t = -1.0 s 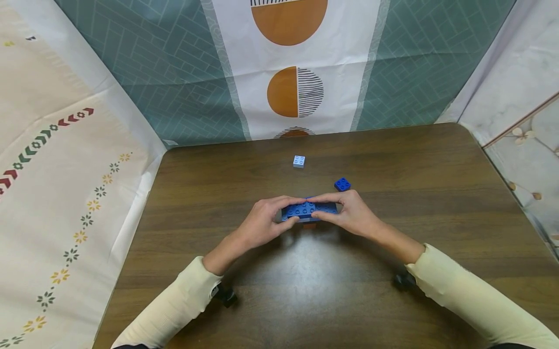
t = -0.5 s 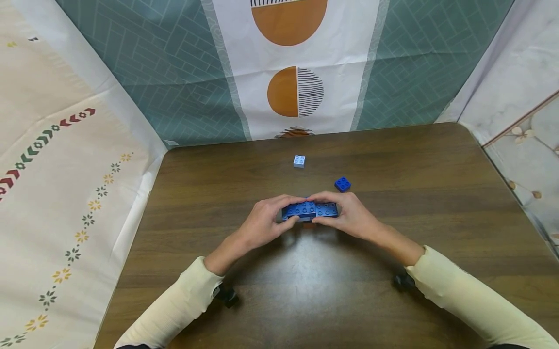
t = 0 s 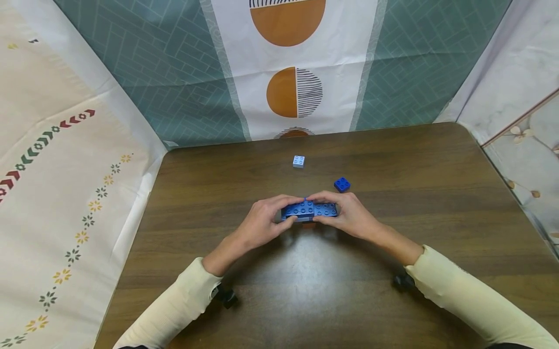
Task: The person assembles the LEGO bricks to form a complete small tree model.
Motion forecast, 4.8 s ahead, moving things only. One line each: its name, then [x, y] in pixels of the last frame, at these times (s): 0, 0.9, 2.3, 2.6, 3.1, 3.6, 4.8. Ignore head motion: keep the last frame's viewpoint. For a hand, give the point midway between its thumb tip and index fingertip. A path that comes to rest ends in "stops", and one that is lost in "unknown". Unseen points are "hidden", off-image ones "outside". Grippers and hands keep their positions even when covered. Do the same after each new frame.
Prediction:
right hand: [308, 210] [308, 209] [305, 210] [309, 210] [313, 209] [312, 209] [311, 189]

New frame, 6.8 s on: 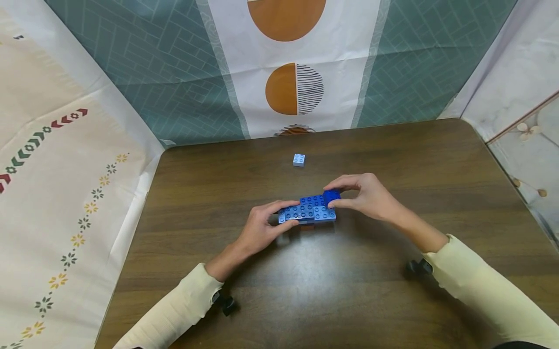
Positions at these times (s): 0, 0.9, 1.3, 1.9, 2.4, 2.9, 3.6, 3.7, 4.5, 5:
dark blue square brick: [332, 197] [323, 209] stops
dark blue rectangular brick: [312, 201] [312, 201] [312, 201] [312, 201] [312, 201] [312, 201] [305, 197] [302, 196] [300, 201] [307, 209]
left hand: [296, 213] [296, 214] [296, 214] [299, 215] [293, 207] [297, 199] [298, 197] [294, 196] [291, 203] [298, 212]
right hand: [325, 199] [313, 212] [312, 212] [309, 214] [308, 215] [308, 215] [311, 214] stops

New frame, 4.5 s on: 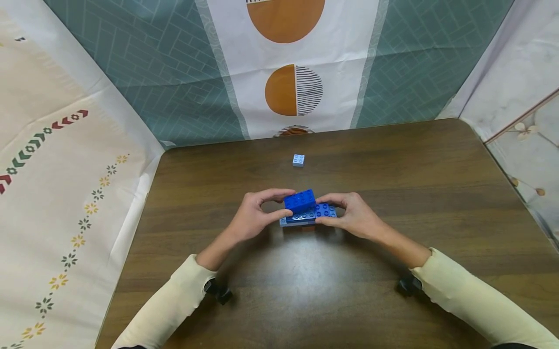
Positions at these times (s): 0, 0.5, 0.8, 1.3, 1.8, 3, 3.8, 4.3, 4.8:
dark blue rectangular brick: [300, 201] [307, 208] stops
left hand: [290, 203] [298, 212] [298, 212] [297, 212] [298, 213] [298, 207] [290, 156] [295, 156] [294, 159]

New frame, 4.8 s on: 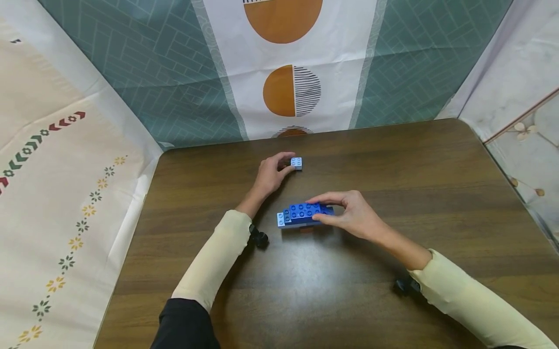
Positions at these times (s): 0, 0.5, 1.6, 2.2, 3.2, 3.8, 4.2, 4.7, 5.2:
pale blue square brick: [296, 164] [295, 171] [303, 202] [304, 208] stops
left hand: [292, 160] [291, 169] [298, 202] [300, 209] [301, 211] [301, 211] [300, 208] [297, 206] [282, 212]
right hand: [308, 211] [308, 211] [309, 211] [309, 211] [309, 208] [308, 208] [307, 208] [311, 207] [324, 212]

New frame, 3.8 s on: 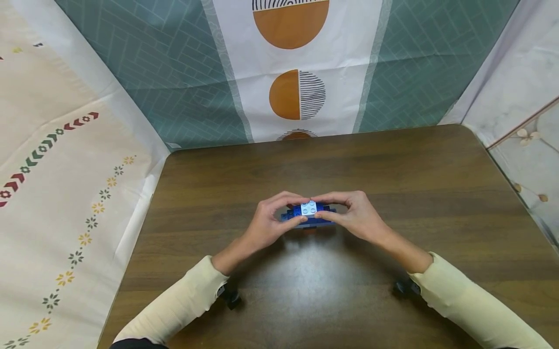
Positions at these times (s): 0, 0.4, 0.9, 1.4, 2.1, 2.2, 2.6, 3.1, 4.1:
LEGO tree base with light blue row and brown trunk: [309, 226] [309, 226] [309, 226] [310, 225] [309, 226] [309, 226] [310, 222] [311, 208] [311, 202]
medium blue rectangular brick: [302, 224] [302, 224] [302, 224] [301, 222] [301, 222] [301, 222] [303, 216] [303, 200] [302, 192]
dark blue square brick: [327, 209] [327, 209] [327, 209] [327, 214] [327, 214] [327, 214] [327, 209] [324, 196] [321, 189]
dark blue rectangular brick: [308, 216] [308, 216] [308, 216] [309, 216] [309, 216] [309, 216] [310, 209] [308, 191] [307, 186]
pale blue square brick: [308, 208] [308, 208] [309, 208] [309, 208] [308, 208] [308, 208] [310, 199] [308, 181] [307, 179]
left hand: [305, 211] [304, 208] [302, 206] [286, 212] [282, 223] [283, 223] [283, 218] [284, 207] [286, 201]
right hand: [311, 208] [311, 208] [314, 207] [327, 212] [332, 218] [332, 218] [333, 213] [333, 202] [329, 195]

